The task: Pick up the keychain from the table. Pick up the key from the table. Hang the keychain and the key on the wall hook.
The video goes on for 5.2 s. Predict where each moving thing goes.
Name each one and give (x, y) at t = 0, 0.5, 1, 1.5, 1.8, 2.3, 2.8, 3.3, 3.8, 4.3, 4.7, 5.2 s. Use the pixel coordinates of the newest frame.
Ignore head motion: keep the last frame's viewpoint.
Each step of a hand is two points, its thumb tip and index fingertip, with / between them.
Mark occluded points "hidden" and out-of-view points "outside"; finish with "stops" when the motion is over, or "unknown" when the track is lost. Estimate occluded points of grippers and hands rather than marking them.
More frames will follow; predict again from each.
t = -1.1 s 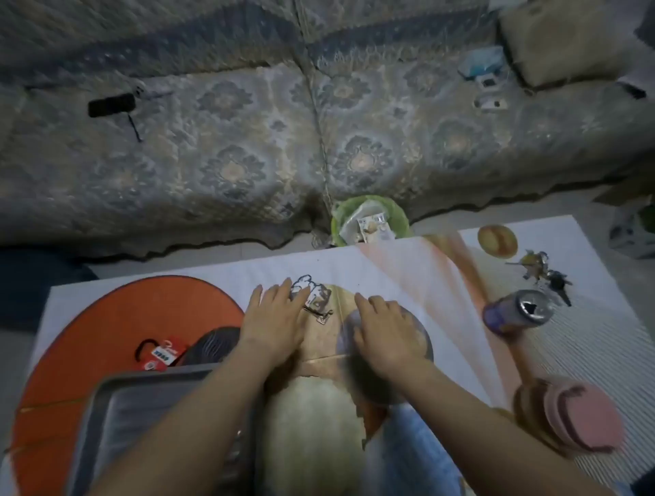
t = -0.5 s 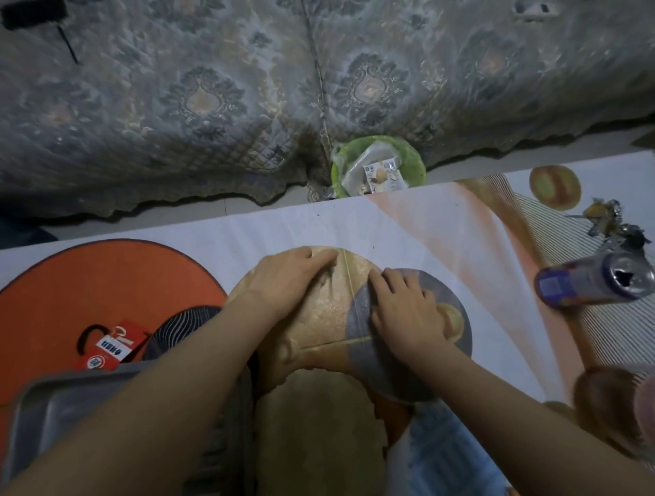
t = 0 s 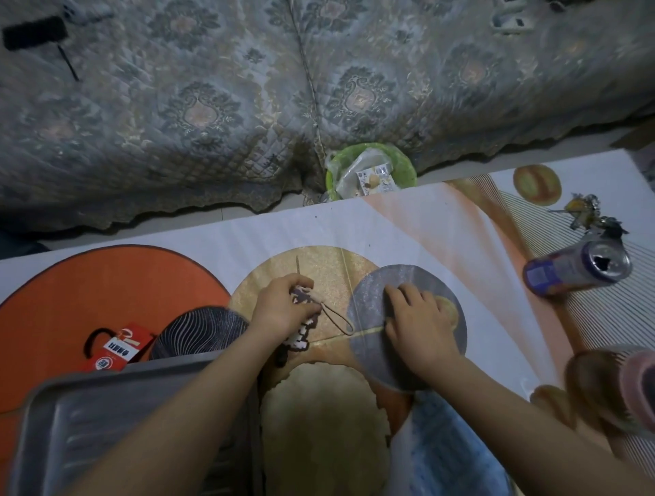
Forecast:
cartoon charm keychain with cream cord loop: (304, 319) (298, 322) (378, 307) outside outside outside outside outside hidden hidden hidden hidden
bunch of keys with yellow tag: (592, 217) (592, 217) (592, 217) (592, 217) (592, 217) (587, 214) (595, 216) outside hidden hidden hidden hidden
left hand: (316, 306)/(314, 284) (312, 312)/(305, 305) (389, 292)/(370, 294) outside/(646, 293) outside (644, 277)/(646, 284) (628, 295)/(628, 308) outside unknown
right hand: (390, 313)/(387, 285) (405, 325)/(403, 301) (461, 307)/(457, 276) outside outside (586, 209)/(603, 211) (603, 214)/(600, 221) outside unknown

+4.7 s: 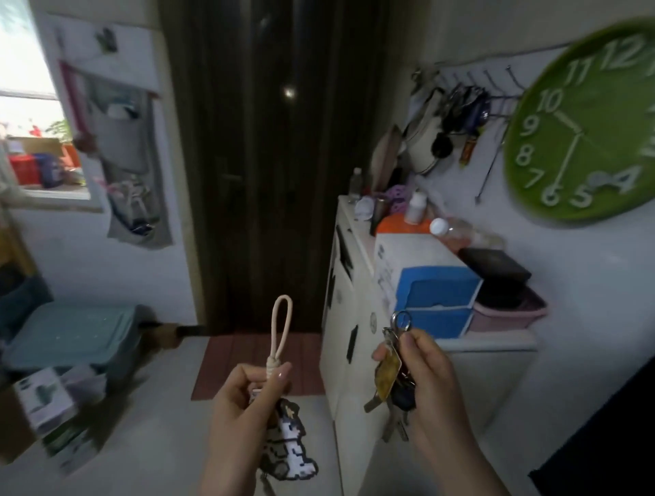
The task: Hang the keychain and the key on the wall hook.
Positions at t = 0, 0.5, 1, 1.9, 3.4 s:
cartoon charm keychain with cream cord loop: (286, 430) (321, 235) (381, 152) (466, 117) (464, 131)
bunch of keys with yellow tag: (394, 378) (417, 212) (446, 122) (488, 95) (492, 108)
left hand: (288, 369)/(283, 381) (331, 206)/(330, 218) (395, 124)/(393, 133) (480, 88)/(477, 95) (465, 126)/(467, 135)
right hand: (397, 331)/(381, 345) (432, 190)/(413, 191) (461, 96)/(448, 106) (507, 67)/(495, 81) (484, 144)/(481, 158)

